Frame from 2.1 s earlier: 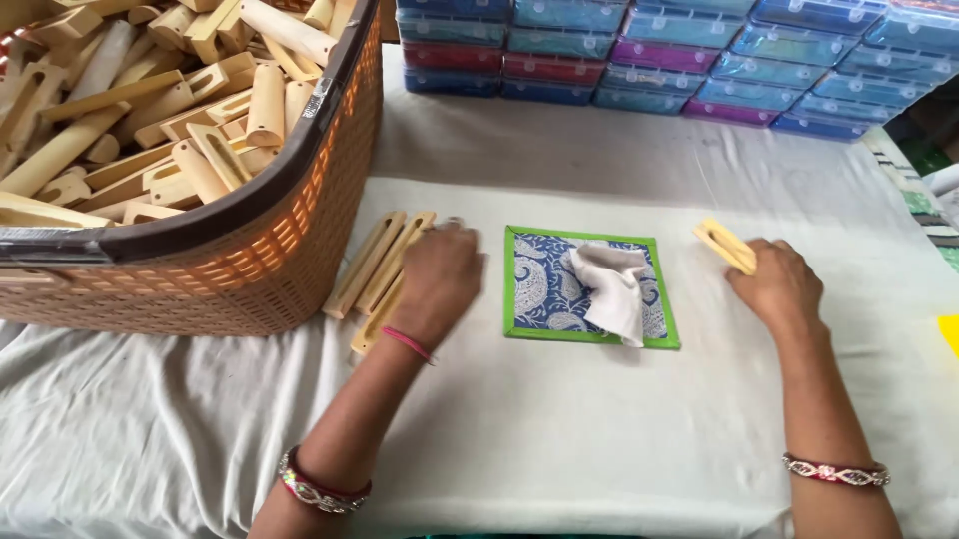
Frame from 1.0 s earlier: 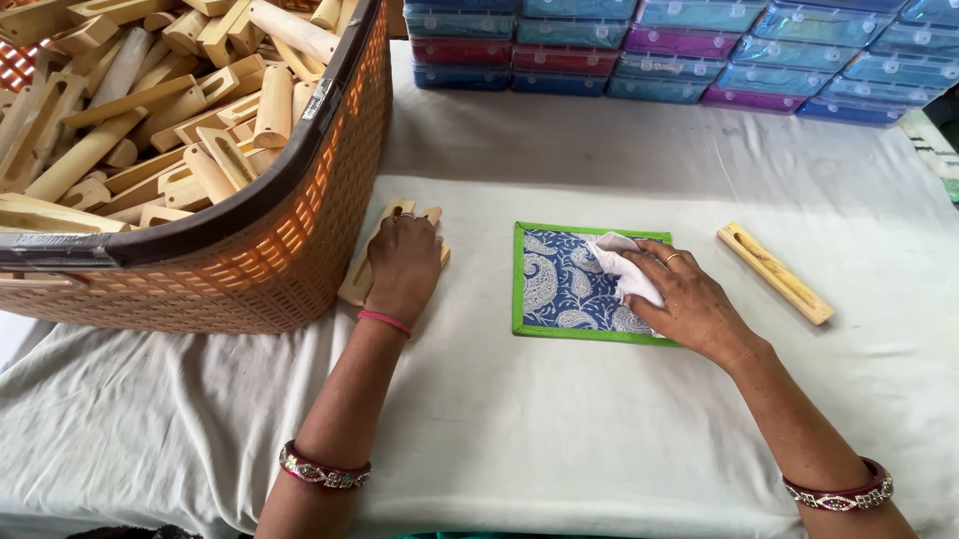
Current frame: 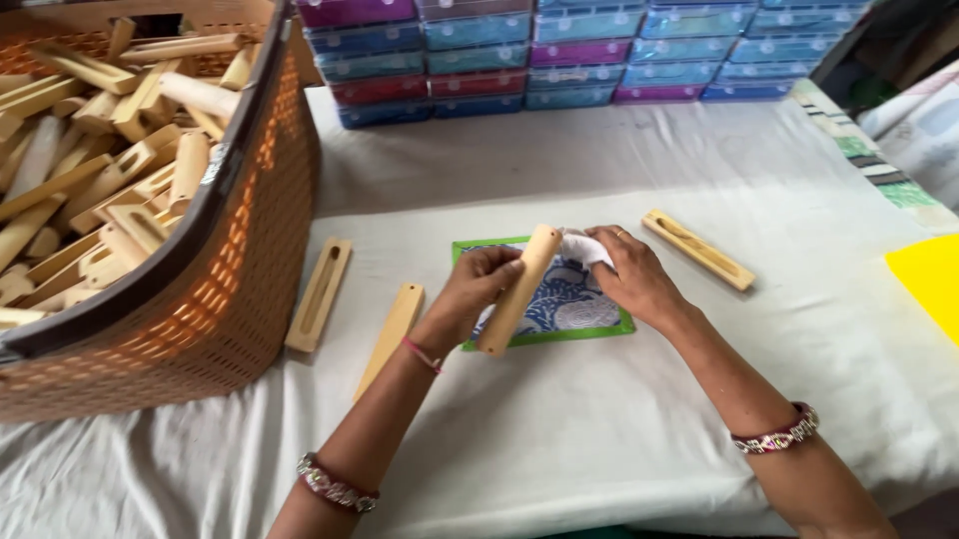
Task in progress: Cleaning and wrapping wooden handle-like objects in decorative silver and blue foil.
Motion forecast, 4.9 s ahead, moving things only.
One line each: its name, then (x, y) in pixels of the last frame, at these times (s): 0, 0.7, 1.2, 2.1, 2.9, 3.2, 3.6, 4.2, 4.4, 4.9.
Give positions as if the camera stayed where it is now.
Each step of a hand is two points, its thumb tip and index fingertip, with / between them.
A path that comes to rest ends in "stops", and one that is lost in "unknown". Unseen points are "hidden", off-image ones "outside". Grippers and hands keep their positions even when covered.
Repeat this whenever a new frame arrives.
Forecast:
white wiping cloth: (584, 250) (511, 299) (534, 267) (509, 278) (533, 299) (545, 289) (555, 271) (506, 303) (541, 257) (518, 294)
slotted wooden handle: (518, 290) (535, 271) (520, 310) (539, 251) (530, 278) (534, 285) (532, 287) (537, 265) (514, 289) (538, 255)
left hand: (516, 266)/(525, 259) (517, 353)/(493, 327) (511, 349)/(487, 334) (493, 307)/(481, 321) (517, 337)/(501, 310) (517, 340)/(507, 306) (518, 337)/(505, 290) (511, 331)/(500, 311) (513, 325)/(495, 293) (509, 330)/(498, 297)
right hand: (593, 263)/(588, 235) (541, 334)/(511, 307) (564, 303)/(537, 274) (548, 314)/(517, 285) (562, 312)/(529, 293) (561, 302)/(538, 294) (572, 284)/(551, 270) (542, 325)/(500, 303) (564, 285)/(531, 262) (543, 310)/(514, 306)

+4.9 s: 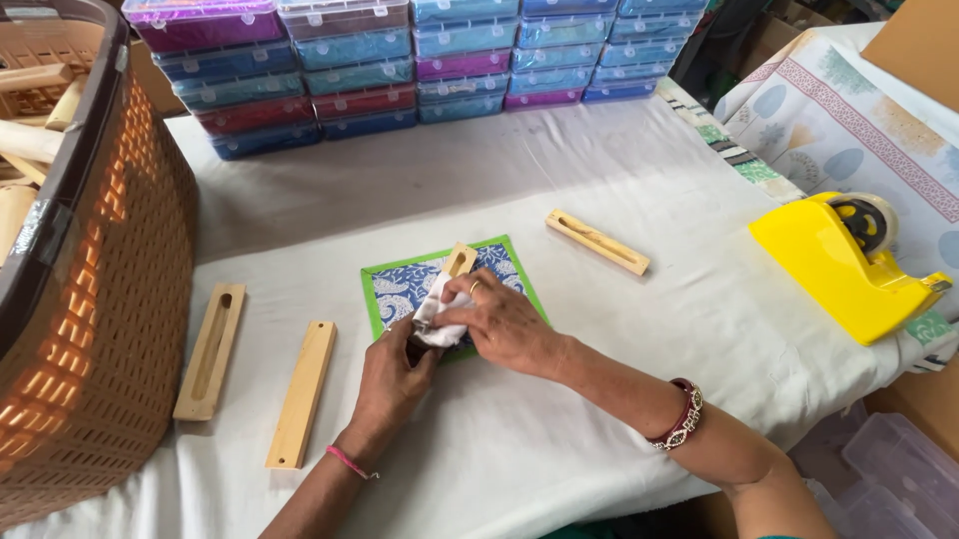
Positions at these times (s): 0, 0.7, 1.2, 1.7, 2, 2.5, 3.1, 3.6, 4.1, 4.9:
white wiping cloth: (439, 314) (467, 267) (490, 258) (457, 310) (492, 256) (440, 289) (447, 299) (495, 265) (436, 347) (499, 247)
slotted wooden handle: (454, 271) (451, 311) (452, 305) (459, 285) (453, 299) (466, 262) (450, 275) (462, 287) (390, 266) (467, 297)
left hand: (436, 352)/(421, 320) (441, 351)/(424, 312) (437, 349)/(424, 306) (430, 354)/(429, 305) (440, 353)/(426, 306) (407, 311)/(429, 328) (443, 333)/(440, 334) (455, 338)/(460, 328) (397, 308)/(412, 308) (447, 338)/(437, 322)
right hand: (467, 325)/(438, 326) (490, 294)/(455, 277) (509, 277)/(483, 274) (480, 323)/(450, 325) (509, 277)/(480, 270) (475, 316)/(436, 295) (482, 319)/(431, 295) (489, 279)/(480, 232) (462, 359)/(422, 343) (518, 263)/(490, 240)

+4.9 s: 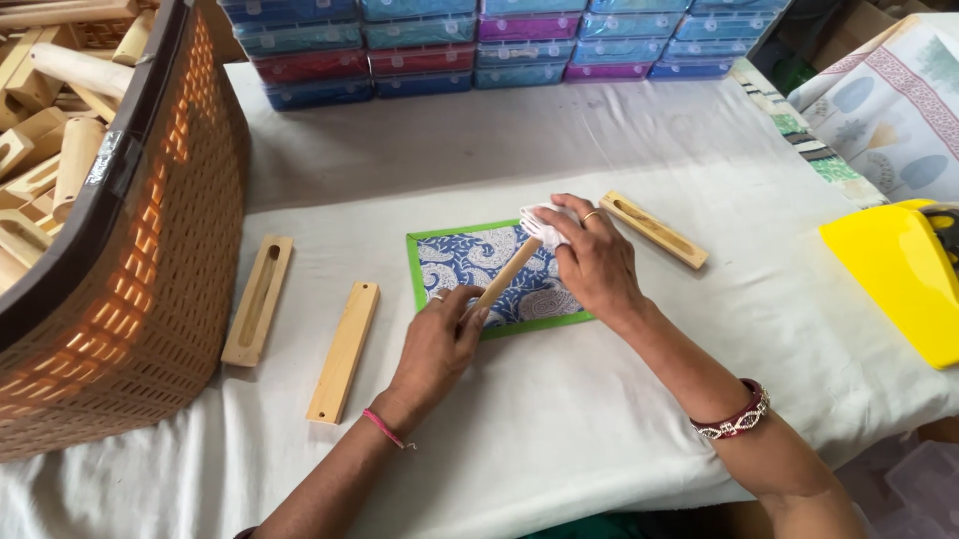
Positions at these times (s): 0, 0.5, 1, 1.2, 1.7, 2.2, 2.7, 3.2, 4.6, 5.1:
white wiping cloth: (544, 226) (488, 302) (604, 314) (596, 323) stops
slotted wooden handle with dark grain: (655, 229) (655, 229) (655, 229) (646, 225) (599, 243) (480, 280) (473, 281) (484, 251) (610, 198) (692, 227)
slotted wooden handle: (508, 274) (510, 278) (495, 278) (496, 275) (498, 273) (456, 283) (485, 288) (484, 263) (509, 279) (515, 284)
left hand: (485, 314)/(475, 297) (467, 324)/(461, 293) (466, 307)/(455, 275) (463, 305)/(455, 271) (465, 296)/(454, 266) (465, 301)/(458, 266) (445, 279)/(447, 264) (426, 268)/(433, 258) (462, 300)/(451, 271) (468, 311)/(460, 270)
right hand: (564, 245)/(538, 218) (513, 308)/(480, 307) (604, 279)/(590, 256) (652, 233)/(663, 213) (611, 262)/(612, 234) (517, 296)/(497, 263) (516, 280)/(501, 240) (576, 226)/(557, 217) (614, 219)/(629, 188) (699, 235)/(715, 218)

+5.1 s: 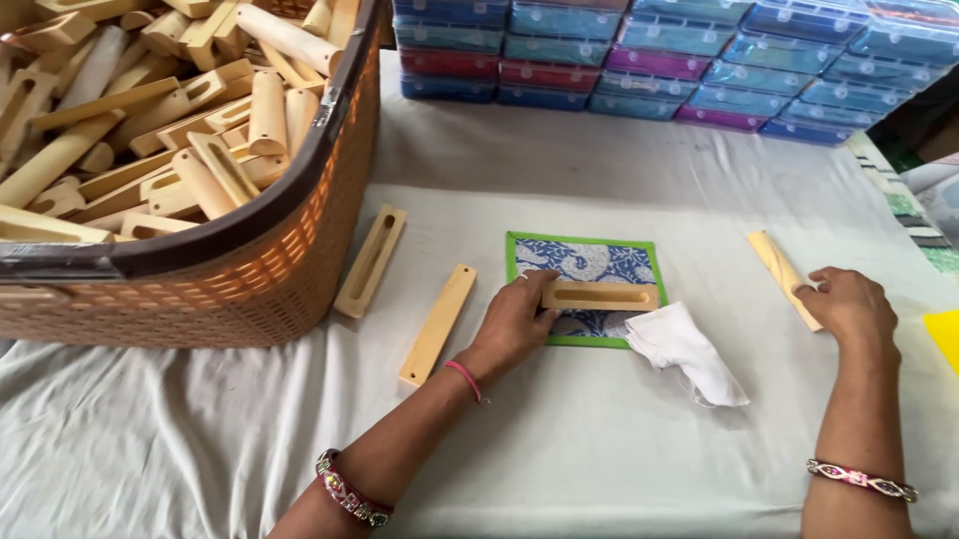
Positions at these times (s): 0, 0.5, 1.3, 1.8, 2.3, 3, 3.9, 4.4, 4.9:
white wiping cloth: (685, 352) (685, 352) (685, 352) (680, 341) (714, 353) (714, 353) (744, 327) (712, 274) (672, 259)
slotted wooden handle with dark grain: (787, 280) (769, 261) (830, 282) (877, 331) stops
slotted wooden handle: (599, 296) (601, 295) (597, 291) (592, 294) (582, 298) (735, 270) (756, 289) stops
slotted wooden handle: (370, 262) (370, 262) (370, 262) (384, 216) (482, 275) (514, 223) (561, 287) (575, 290) (577, 286)
left hand: (557, 312)/(555, 272) (553, 312)/(553, 274) (548, 306)/(547, 268) (389, 244)/(379, 211) (430, 225)/(426, 191) (499, 258)/(494, 238) (452, 278)/(434, 239) (551, 307)/(546, 288) (552, 331)/(537, 294)
right hand: (793, 289)/(813, 275) (753, 278)/(776, 254) (796, 283)/(819, 263) (671, 332)/(683, 308) (597, 321)/(592, 277) (719, 296)/(731, 273) (690, 331)/(679, 300) (672, 297)/(662, 275) (664, 278)/(652, 264)

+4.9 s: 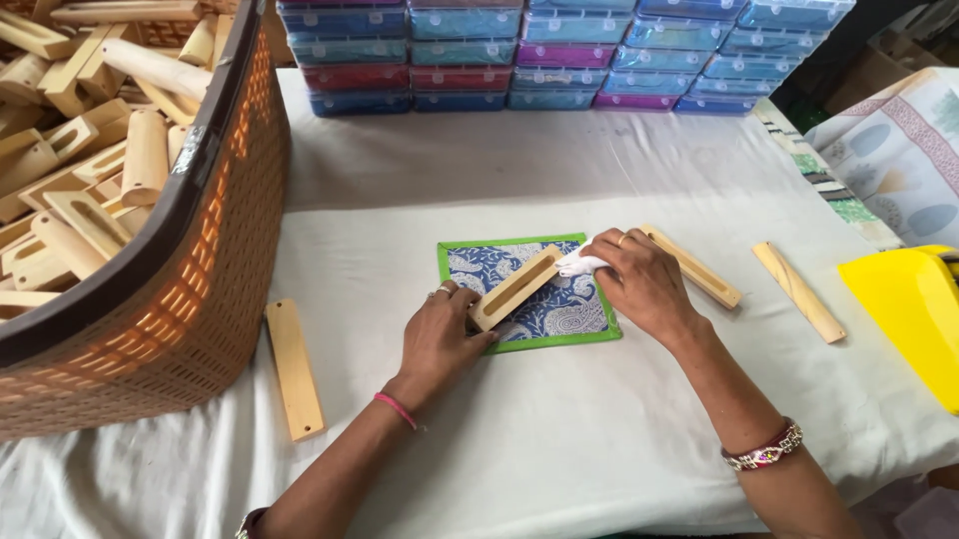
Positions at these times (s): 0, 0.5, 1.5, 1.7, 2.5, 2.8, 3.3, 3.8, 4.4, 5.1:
white wiping cloth: (578, 264) (514, 277) (496, 307) (524, 275) (483, 287) (523, 247) (485, 283) (538, 250) (489, 283) (530, 238)
slotted wooden handle: (515, 289) (510, 289) (504, 296) (513, 289) (534, 267) (501, 293) (535, 264) (510, 284) (534, 262) (502, 276)
left hand: (495, 339)/(476, 304) (493, 338)/(477, 301) (491, 336)/(478, 301) (494, 336)/(477, 301) (487, 333)/(456, 263) (488, 335)/(451, 259) (488, 331)/(454, 253) (489, 330)/(461, 261) (486, 330)/(457, 256) (476, 292)/(472, 288)
right hand: (598, 269)/(585, 257) (550, 281)/(545, 260) (529, 301)/(520, 286) (556, 275)/(547, 264) (493, 325)/(478, 295) (529, 275)/(524, 249) (501, 315)/(488, 281) (557, 253)/(553, 233) (511, 314)/(504, 284) (547, 260)/(537, 233)

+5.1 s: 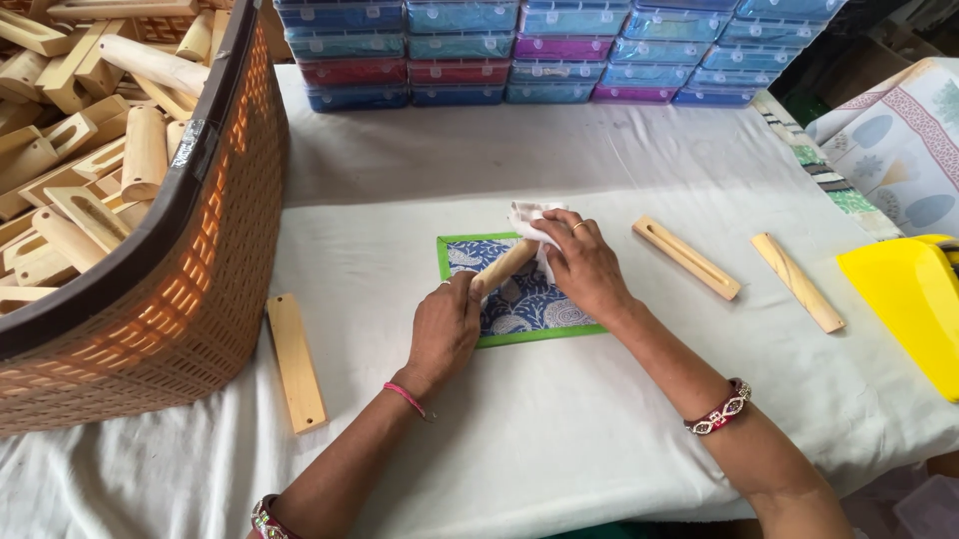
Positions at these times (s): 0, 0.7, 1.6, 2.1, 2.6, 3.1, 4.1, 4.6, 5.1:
white wiping cloth: (535, 225) (473, 279) (482, 277) (488, 267) (516, 249) (491, 273) (516, 280) (510, 295) (499, 300)
slotted wooden handle: (503, 268) (516, 249) (512, 239) (518, 231) (495, 281) (525, 246) (486, 279) (507, 276) (505, 274)
left hand: (478, 283)/(473, 280) (476, 310)/(469, 289) (482, 307)/(477, 300) (485, 300)/(471, 308) (482, 308)/(473, 262) (483, 316)/(459, 242) (470, 304)/(460, 247) (488, 312)/(476, 246) (481, 311)/(474, 247)
right hand: (548, 253)/(538, 226) (499, 319)/(474, 283) (506, 309)/(484, 273) (515, 289)/(489, 262) (540, 267)/(522, 239) (513, 295)/(485, 268) (531, 291)/(512, 271) (530, 297)/(509, 285) (520, 300)/(496, 288)

